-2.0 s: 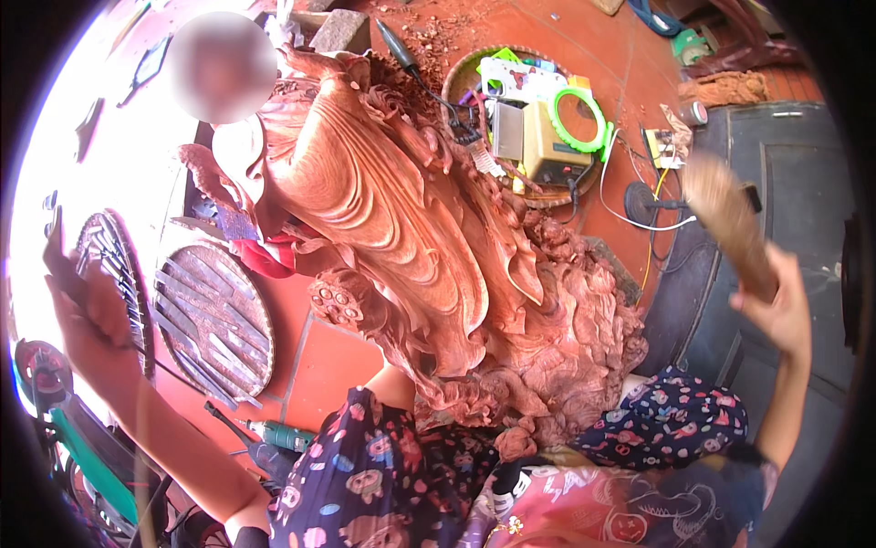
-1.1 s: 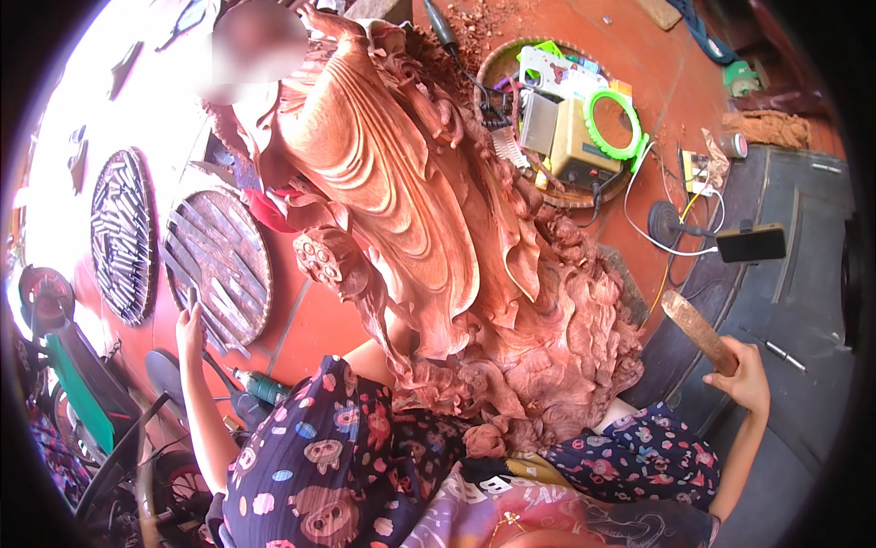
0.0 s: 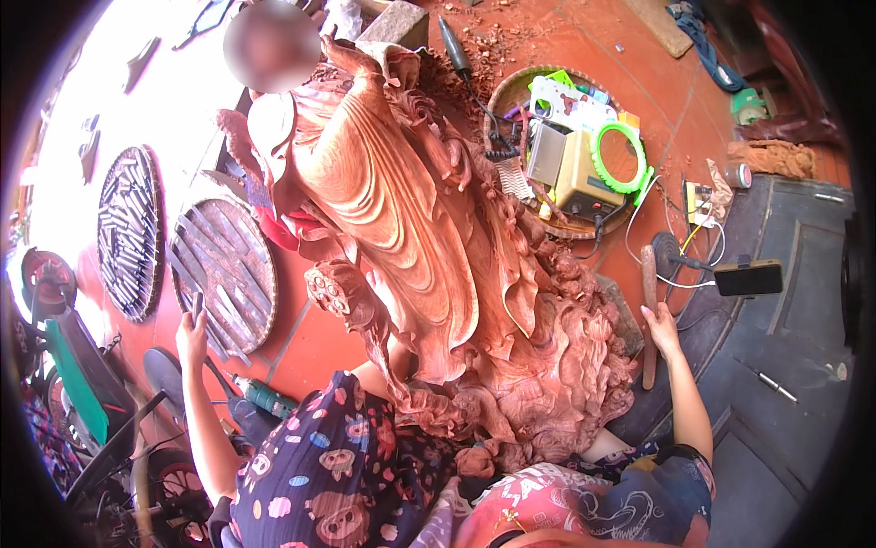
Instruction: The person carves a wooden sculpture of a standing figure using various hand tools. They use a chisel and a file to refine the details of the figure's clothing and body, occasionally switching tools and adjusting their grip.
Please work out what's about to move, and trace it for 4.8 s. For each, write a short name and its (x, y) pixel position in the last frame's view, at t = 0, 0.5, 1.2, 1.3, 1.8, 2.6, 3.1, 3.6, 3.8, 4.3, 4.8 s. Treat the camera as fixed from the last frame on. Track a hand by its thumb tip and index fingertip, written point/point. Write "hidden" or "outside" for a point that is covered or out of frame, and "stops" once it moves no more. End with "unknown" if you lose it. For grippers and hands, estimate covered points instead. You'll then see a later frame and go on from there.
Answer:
wooden mallet stick: (649, 316) (665, 301) (622, 279) stops
metal gouge chisel: (197, 307) (186, 296) (180, 295) (184, 300) (156, 288) hidden hidden hidden hidden hidden hidden
left hand: (202, 311)/(197, 317) (194, 296)/(184, 293) (182, 307)/(187, 308) (189, 307)/(191, 307) (162, 298)/(165, 297) (217, 303)/(220, 305) (237, 320)/(225, 321) (231, 314)/(220, 313) (231, 322)/(222, 322) (228, 322)/(218, 323) (226, 321)/(215, 321)
right hand: (643, 307)/(651, 304) (634, 308)/(653, 288) (661, 299)/(665, 290) (680, 282)/(682, 280) (654, 231)/(644, 217) (573, 263)/(573, 212) (525, 283)/(535, 223) (554, 276)/(556, 214) (591, 346)/(599, 300) (607, 383)/(636, 346) (511, 273)/(497, 248)

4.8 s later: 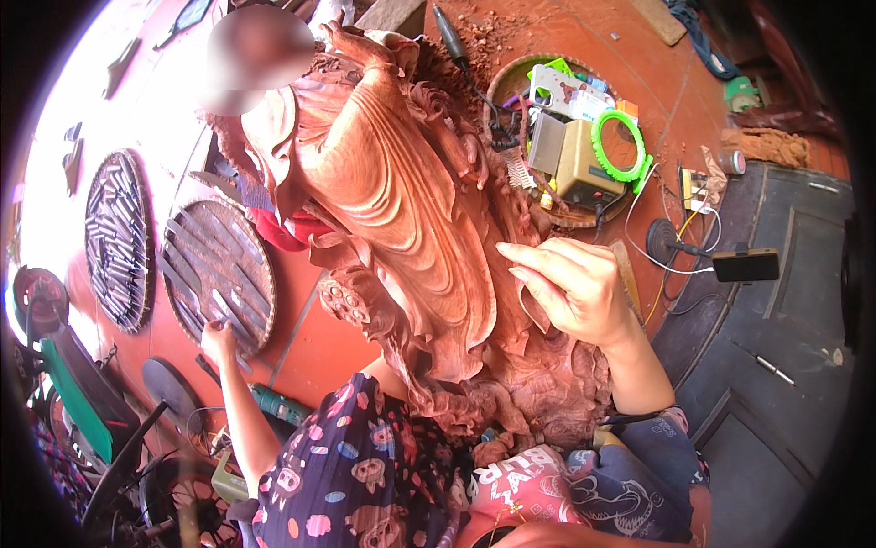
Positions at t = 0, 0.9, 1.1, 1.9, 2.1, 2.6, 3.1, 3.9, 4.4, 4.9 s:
flat steel carving blade with slanted end: (246, 307) (246, 307) (268, 313) (519, 356) (568, 232) (542, 187) (525, 138) (531, 192) (525, 140) (528, 147)
left hand: (223, 322)/(212, 322) (228, 318)/(231, 322) (262, 302)/(255, 322) (440, 387)/(412, 370) (308, 301)/(300, 290) (322, 282)/(315, 280) (324, 284)/(318, 284) (309, 285)/(304, 284) (304, 280)/(300, 279) (299, 281)/(295, 279)
right hand: (520, 270)/(507, 245) (540, 245)/(526, 227) (544, 243)/(529, 227) (439, 425)/(382, 315) (510, 246)/(478, 231) (478, 216)/(477, 197) (471, 193)/(471, 178) (470, 214)/(471, 194) (470, 191)/(470, 175) (464, 192)/(463, 179)

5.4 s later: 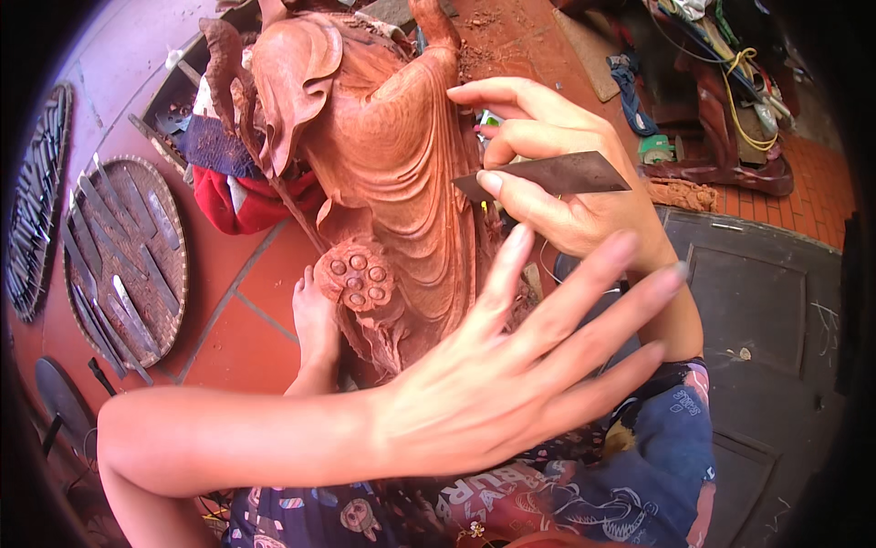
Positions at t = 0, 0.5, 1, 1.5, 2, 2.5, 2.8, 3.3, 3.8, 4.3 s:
flat steel carving blade with slanted end: (545, 175) (531, 197) (546, 142) (540, 167) (537, 166) (544, 134) (550, 128) (548, 204) (524, 179) (513, 230)
left hand: (560, 394)/(635, 347) (567, 360)/(644, 293) (583, 329)/(659, 252) (560, 350)/(650, 280) (567, 341)/(631, 280) (561, 337)/(651, 254) (549, 338)/(643, 253) (415, 418)/(431, 402) (419, 410)/(442, 394) (424, 406)/(434, 398)
right hand: (494, 181)/(498, 162) (486, 201)/(486, 176) (497, 159)/(483, 116) (488, 182)/(482, 147) (484, 178)/(469, 126) (497, 161)/(477, 115) (497, 132)/(486, 109) (504, 207)/(507, 191) (471, 168)/(485, 152) (471, 222)/(482, 203)

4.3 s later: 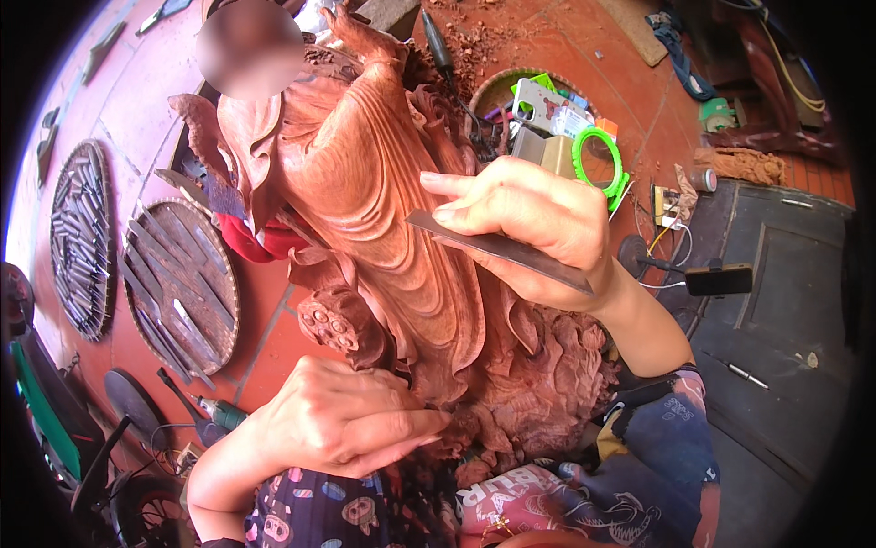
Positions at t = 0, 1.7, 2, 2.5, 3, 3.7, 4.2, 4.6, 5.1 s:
flat steel carving blade with slanted end: (501, 251) (526, 278) (525, 263) (526, 217) (531, 222) (521, 215) (510, 164) (520, 149) (556, 168)
left hand: (421, 432)/(431, 424) (390, 464)/(389, 444) (382, 458)/(385, 440) (382, 453)/(384, 437) (441, 462)/(445, 452) (436, 463)/(443, 453) (436, 458)/(444, 449) stops
right hand: (451, 248)/(459, 225) (481, 287)/(474, 283) (478, 266)/(471, 261) (483, 250)/(472, 240) (481, 244)/(472, 234) (472, 232)/(463, 227) (476, 216)/(468, 209) (473, 216)/(465, 200) (469, 189)/(459, 176)

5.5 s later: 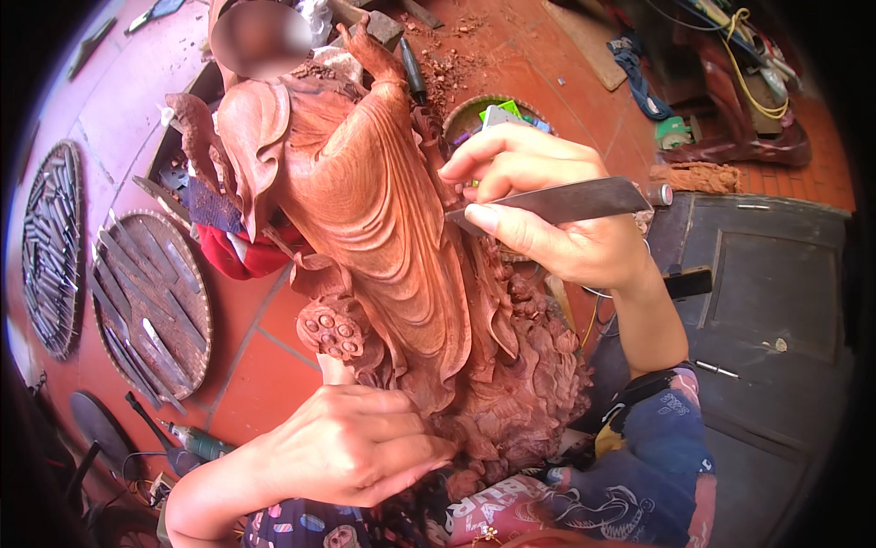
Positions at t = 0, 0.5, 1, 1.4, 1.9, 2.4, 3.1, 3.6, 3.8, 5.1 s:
flat steel carving blade with slanted end: (550, 204) (518, 205) (522, 203) (513, 173) (524, 210) (515, 188) (521, 184) (514, 151) (513, 159) (516, 170)
left hand: (425, 461)/(446, 450) (574, 392)/(642, 305) (571, 359)/(629, 287) (565, 341)/(623, 267) (550, 374)/(628, 289) (558, 353)/(619, 278) (549, 360)/(623, 259) (555, 345)/(619, 243) (547, 349)/(618, 249) (559, 342)/(615, 238)
right hand: (478, 214)/(490, 203) (463, 227)/(454, 209) (459, 224)/(460, 192) (453, 211)/(448, 176) (462, 237)/(461, 200) (456, 215)/(445, 168) (445, 217)/(455, 182) (448, 208)/(447, 176) (452, 211)/(451, 182) (459, 222)/(451, 195)

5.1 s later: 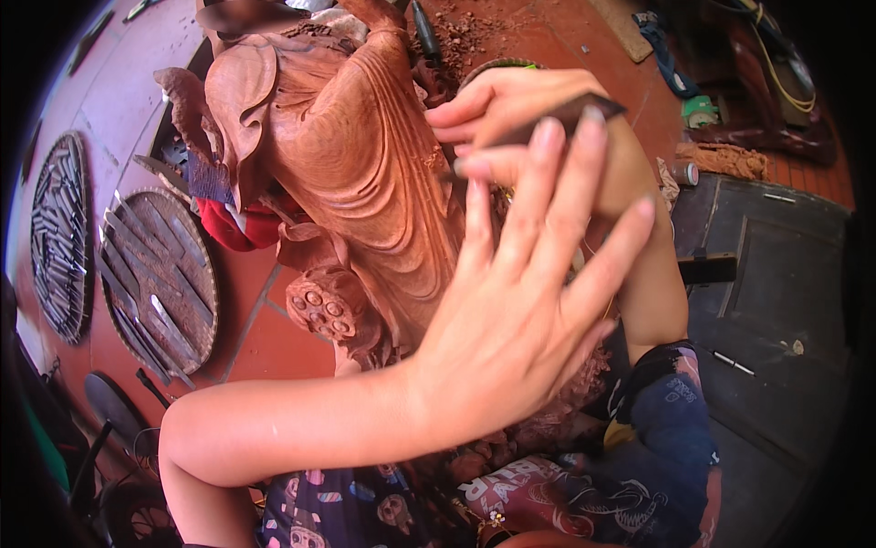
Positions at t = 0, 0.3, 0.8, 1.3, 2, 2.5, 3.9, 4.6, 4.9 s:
flat steel carving blade with slanted end: (537, 132) (535, 137) (529, 125) (537, 132) (510, 108) (554, 326) hidden hidden hidden
long tapered flat steel blade: hidden hidden hidden hidden hidden hidden (102, 341) (587, 271) (526, 292)
left hand: (578, 326)/(646, 215) (572, 332)/(644, 211) (572, 338)/(644, 214) (574, 334)/(634, 190) (589, 287)/(615, 158) (375, 345)/(337, 322) (115, 351)/(116, 344) (483, 409)/(529, 303) (435, 306)/(444, 164)
right hand: (470, 188)/(463, 158) (456, 180)/(456, 139) (455, 174)/(468, 141) (465, 178)/(472, 151) (477, 166)/(471, 141) (434, 352)/(444, 262) (541, 233)/(621, 110) (522, 220)/(541, 177) (448, 232)/(493, 220)

